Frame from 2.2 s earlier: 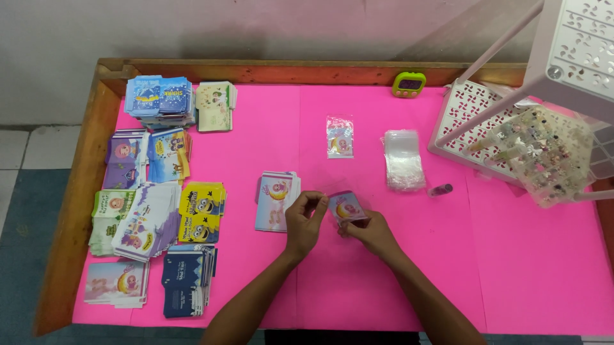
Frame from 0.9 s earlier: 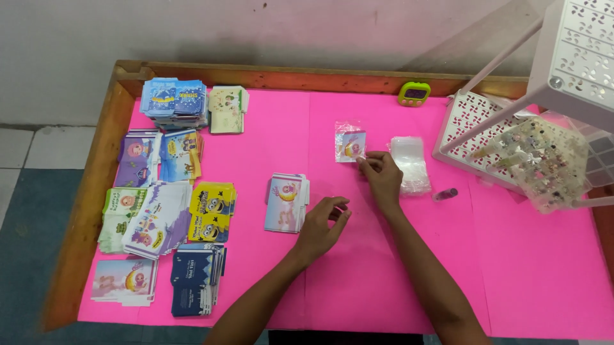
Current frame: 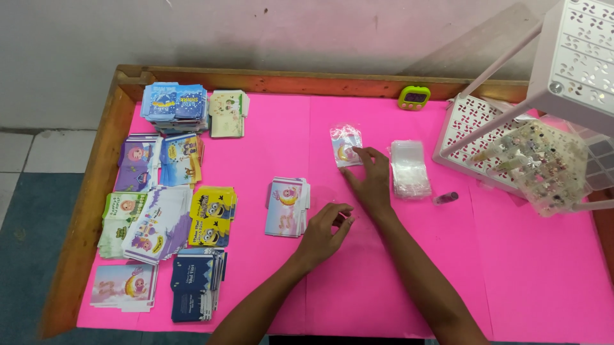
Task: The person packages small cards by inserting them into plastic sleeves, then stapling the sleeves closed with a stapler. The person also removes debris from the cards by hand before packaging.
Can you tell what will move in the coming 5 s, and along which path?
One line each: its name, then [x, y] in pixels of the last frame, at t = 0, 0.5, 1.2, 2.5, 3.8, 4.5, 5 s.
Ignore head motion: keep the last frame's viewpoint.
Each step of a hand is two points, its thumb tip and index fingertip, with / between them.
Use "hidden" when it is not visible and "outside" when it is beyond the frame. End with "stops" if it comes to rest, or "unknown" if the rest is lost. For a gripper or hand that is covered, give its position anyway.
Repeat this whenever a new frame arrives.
moon-print envelope card with white back: [284, 208] [284, 208] [286, 201] [347, 239] [349, 211] stops
small purple glue stick: [446, 198] [446, 198] [446, 198] [446, 198] [379, 248] [386, 238] [378, 217]
left hand: [352, 217]/[352, 207] [353, 219]/[354, 210] [312, 201]/[291, 195] [356, 224]/[345, 223] [350, 232]/[353, 214] stops
right hand: [341, 168]/[354, 150] [341, 167]/[353, 155] [343, 211]/[352, 191] [358, 226]/[355, 215] [372, 253]/[376, 241] [382, 239]/[385, 231] [372, 218]/[375, 210]

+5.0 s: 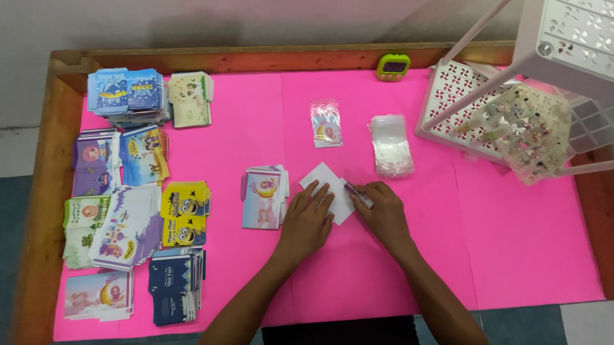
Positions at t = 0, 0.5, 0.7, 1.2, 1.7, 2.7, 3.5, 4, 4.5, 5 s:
small purple glue stick: [359, 195] [369, 209] [356, 233] [369, 216] [359, 191] [364, 219] [355, 190] [361, 198] [364, 222] [368, 206]
right hand: [352, 196]/[355, 188] [362, 212]/[365, 203] [350, 236]/[351, 226] [364, 221]/[365, 211] [353, 196]/[355, 186] [357, 225]/[361, 215] [347, 195]/[351, 186] [353, 203]/[357, 193] [358, 225]/[359, 217] [361, 211]/[364, 203]

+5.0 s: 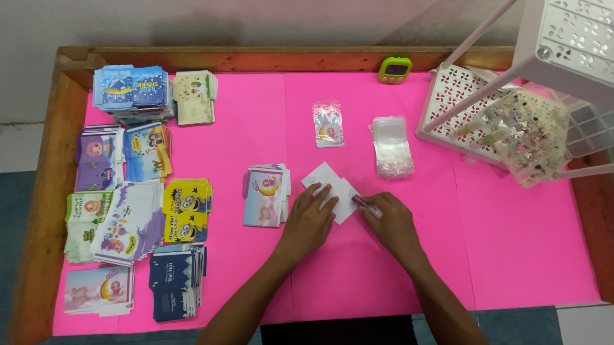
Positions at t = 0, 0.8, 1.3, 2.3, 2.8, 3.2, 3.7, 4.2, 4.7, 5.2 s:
small purple glue stick: [367, 206] [357, 196] [359, 226] [365, 194] [369, 212] [370, 215] [362, 194] [355, 187] [355, 229] [359, 227]
right hand: [360, 211]/[363, 203] [349, 201]/[352, 193] [353, 230]/[355, 221] [358, 198]/[360, 189] [362, 213]/[367, 207] [362, 218]/[369, 210] [355, 198]/[360, 190] [348, 192]/[351, 183] [350, 234]/[350, 220] [353, 228]/[356, 222]

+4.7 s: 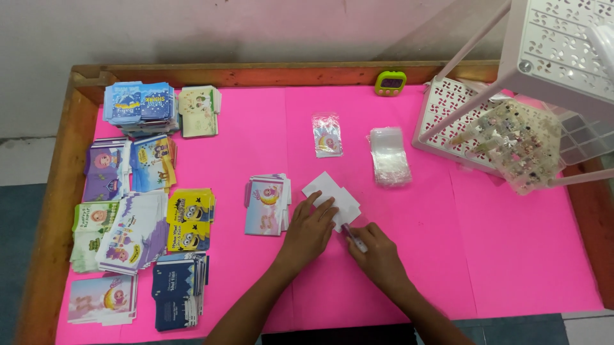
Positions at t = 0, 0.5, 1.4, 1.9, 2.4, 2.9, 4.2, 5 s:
small purple glue stick: [355, 239] [359, 237] [359, 207] [367, 228] [398, 209] [432, 189] [427, 190] [427, 190]
left hand: [333, 223]/[335, 208] [334, 221]/[337, 206] [334, 221]/[337, 208] [332, 221]/[337, 209] [328, 222]/[336, 210] [340, 233]/[337, 211] [333, 225]/[336, 216] [329, 228]/[338, 226]
right hand: [350, 244]/[350, 230] [353, 238]/[356, 232] [351, 210]/[354, 203] [358, 230]/[364, 223] [393, 212]/[394, 199] [417, 193]/[436, 185] [349, 218]/[353, 213] [348, 218]/[353, 214]

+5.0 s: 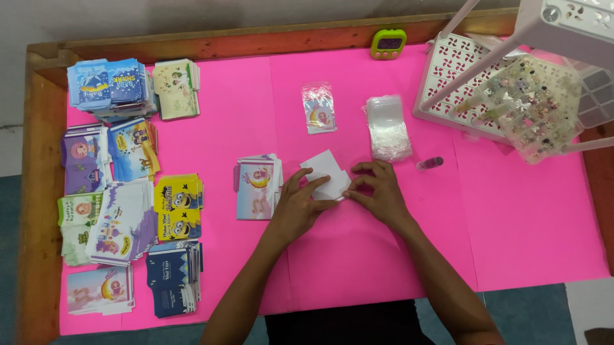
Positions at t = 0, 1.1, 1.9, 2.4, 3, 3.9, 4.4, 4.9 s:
left hand: [326, 207]/[335, 204] [326, 206]/[336, 204] [321, 206]/[333, 202] [320, 206]/[332, 188] [320, 205]/[331, 198] [321, 207]/[329, 191] [320, 203]/[329, 187] [331, 207]/[332, 196]
right hand: [345, 195]/[351, 190] [348, 194]/[353, 178] [345, 206]/[350, 215] [332, 210]/[339, 216] [364, 196]/[368, 201] [365, 195]/[369, 200] [332, 210]/[337, 214] [365, 180]/[369, 183]

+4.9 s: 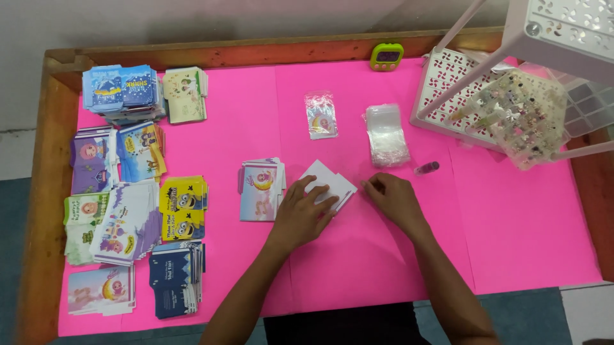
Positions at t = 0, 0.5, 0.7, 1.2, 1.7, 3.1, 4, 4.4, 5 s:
moon-print envelope card with white back: [325, 188] [327, 201] stops
left hand: [333, 212]/[333, 202] [334, 194]/[335, 180] [333, 192]/[335, 182] [329, 194]/[335, 190] [324, 198]/[334, 189] [328, 200]/[331, 190] [330, 199]/[332, 191] [326, 200]/[332, 188] [330, 196]/[335, 190]
right hand: [366, 186]/[369, 189] [349, 197]/[347, 182] [351, 196]/[348, 184] [359, 195]/[347, 188] [360, 197]/[345, 188] [341, 187]/[351, 193] [347, 189]/[355, 195] [347, 188]/[353, 194] [351, 200]/[352, 189]

